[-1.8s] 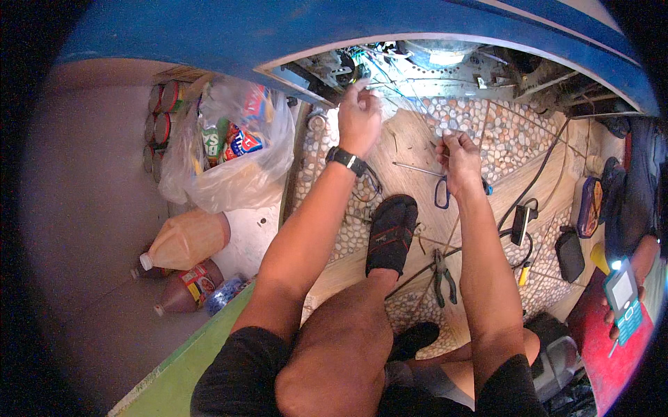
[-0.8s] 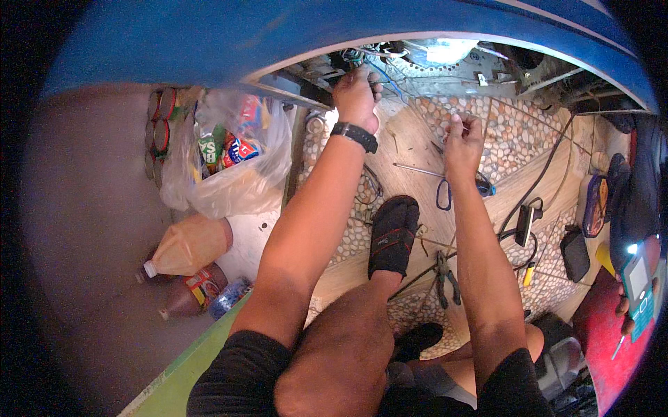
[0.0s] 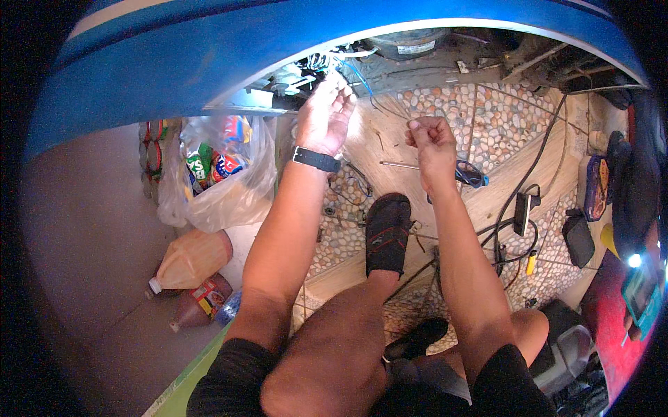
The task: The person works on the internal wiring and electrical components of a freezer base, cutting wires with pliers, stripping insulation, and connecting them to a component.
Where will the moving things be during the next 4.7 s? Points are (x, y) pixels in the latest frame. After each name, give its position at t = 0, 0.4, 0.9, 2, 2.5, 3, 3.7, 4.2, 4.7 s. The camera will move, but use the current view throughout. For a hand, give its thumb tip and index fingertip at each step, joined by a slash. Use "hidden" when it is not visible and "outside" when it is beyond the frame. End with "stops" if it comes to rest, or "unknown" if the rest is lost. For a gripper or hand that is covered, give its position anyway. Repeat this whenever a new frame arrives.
thin electrical wires: (367, 92) (367, 94) (366, 94) (372, 114) (369, 112) (346, 86) (354, 69) stops
left hand: (329, 79)/(334, 77) (320, 78)/(328, 77) (331, 81)/(338, 78) (359, 100)/(363, 105) (352, 104)/(354, 104) (349, 99)/(347, 94) (343, 82)/(345, 71) (349, 74)/(350, 72) (348, 73)/(348, 70)
right hand: (414, 121)/(417, 121) (412, 126)/(410, 121) (413, 127)/(413, 125) (383, 131)/(395, 115) (389, 125)/(391, 121) (358, 89)/(358, 83) (360, 75)/(363, 75) (361, 79)/(365, 74) (364, 76)/(362, 66)

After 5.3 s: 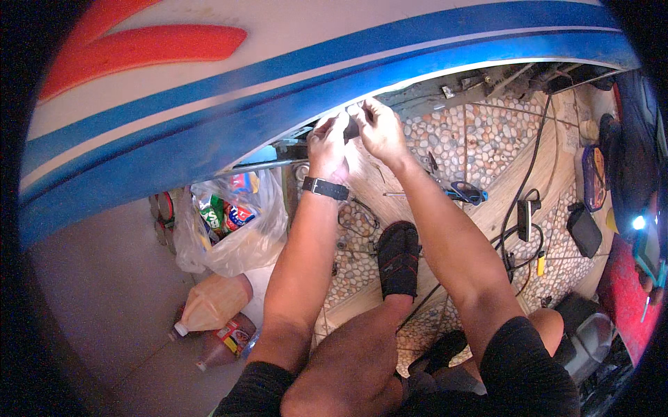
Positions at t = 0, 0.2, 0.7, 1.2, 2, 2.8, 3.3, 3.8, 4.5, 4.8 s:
left hand: (344, 114)/(345, 106) (345, 116)/(346, 108) (347, 116)/(350, 114) (342, 120)/(346, 111) (342, 121)/(345, 112) (345, 122)/(350, 111) (348, 122)/(349, 118) (348, 123)/(350, 111) (343, 129)/(347, 117) (341, 130)/(351, 110)
right hand: (353, 107)/(355, 110) (354, 110)/(355, 116) (363, 119)/(367, 109) (358, 122)/(359, 113) (364, 115)/(367, 109) (358, 113)/(361, 117) (364, 119)/(367, 110) (362, 112)/(363, 107) (355, 122)/(362, 112) (354, 119)/(360, 113)

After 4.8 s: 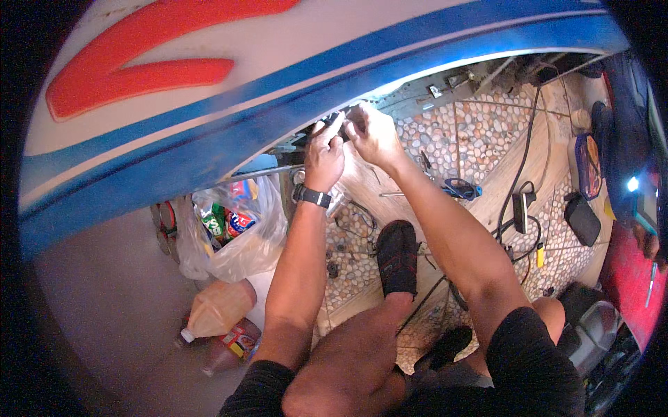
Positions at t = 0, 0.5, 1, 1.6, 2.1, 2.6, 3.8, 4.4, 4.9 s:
thin electrical wires: (345, 113) (340, 123) (301, 122) (276, 105) hidden hidden hidden (337, 121) (327, 121)
black lidded tool case: (589, 328) (589, 328) (589, 328) (583, 341) (597, 383) (587, 343) stops
roll of black electrical tape: hidden hidden hidden hidden hidden hidden hidden (569, 256) (376, 146)
left hand: (334, 135)/(342, 116) (333, 134)/(339, 119) (316, 114)/(324, 115) (300, 111)/(302, 114) (316, 180)/(313, 161) (333, 197)/(329, 183) (344, 164)/(347, 157) (357, 118)/(342, 122) (335, 127)/(334, 123)
right hand: (345, 124)/(351, 117) (338, 126)/(337, 133) (552, 285)/(554, 271) (540, 339)/(552, 329) (569, 392)/(578, 383) (542, 362)/(544, 355) (538, 354)/(548, 345) (566, 263)/(567, 256) (388, 157)/(382, 148)

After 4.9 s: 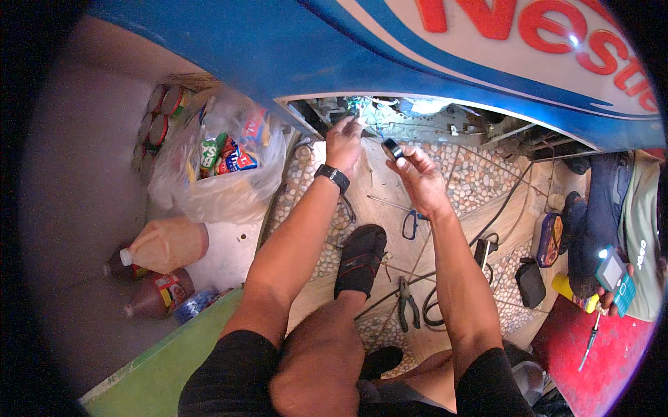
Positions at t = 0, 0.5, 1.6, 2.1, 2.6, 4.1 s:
roll of black electrical tape: (392, 149) (383, 152) (380, 173) (379, 175) (382, 178) (376, 175)
left hand: (360, 121)/(358, 118) (381, 160)/(381, 137) (379, 182)/(384, 161) (381, 185)/(386, 163) (384, 189)/(389, 169) (382, 187)/(385, 165)
right hand: (398, 163)/(396, 154) (386, 170)/(385, 158) (395, 178)/(398, 168) (395, 184)/(398, 175) (396, 184)/(398, 177) (398, 182)/(401, 173)

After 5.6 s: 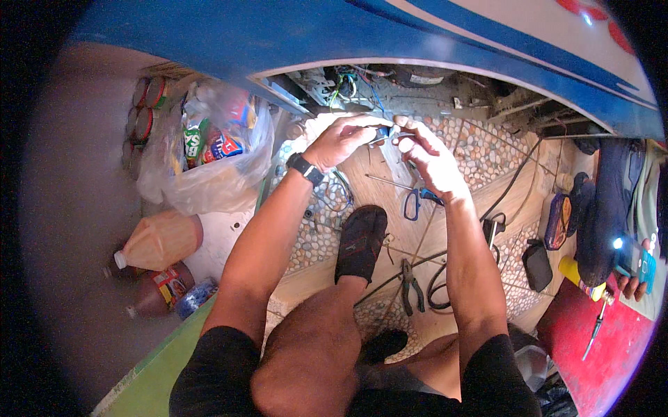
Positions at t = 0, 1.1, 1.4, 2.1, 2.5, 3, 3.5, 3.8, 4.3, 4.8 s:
roll of black electrical tape: (380, 134) (360, 103) (360, 101) (367, 97) (363, 94) (367, 92) (377, 88) (361, 89) (362, 94) (385, 103)
left hand: (375, 133)/(389, 128) (351, 93)/(349, 90) (354, 92)/(352, 92) (357, 87)/(353, 93) (347, 95)/(352, 98) (350, 95)/(355, 96) (364, 95)/(368, 95) (357, 99)/(368, 93) (346, 99)/(359, 95) (357, 99)/(361, 94)
right hand: (404, 139)/(399, 132) (368, 93)/(365, 92) (368, 93)/(365, 92) (373, 93)/(367, 82) (363, 94)/(371, 89) (369, 93)/(369, 91) (382, 86)/(372, 80) (366, 100)/(367, 79) (365, 105)/(365, 93) (374, 104)/(378, 97)

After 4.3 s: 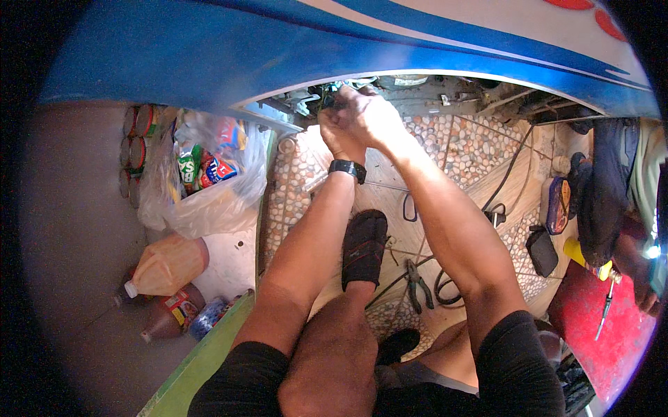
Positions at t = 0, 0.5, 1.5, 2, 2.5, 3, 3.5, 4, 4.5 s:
roll of black electrical tape: (339, 102) (364, 108) (347, 97) (361, 99) (363, 98) (355, 94) (344, 96) (361, 99) (350, 99)
left hand: (324, 108)/(337, 102) (335, 108)/(338, 102) (318, 108)/(331, 104) (335, 111)/(336, 107) (341, 109)/(345, 103) (336, 109)/(350, 99) (334, 110)/(346, 101) (344, 109)/(346, 101) (338, 119)/(338, 107)
right hand: (344, 113)/(342, 100) (352, 111)/(356, 102) (346, 102)/(339, 91) (355, 107)/(360, 92) (355, 102)/(355, 96) (343, 109)/(344, 87) (339, 111)/(345, 90) (364, 112)/(367, 110) (346, 107)/(344, 98)

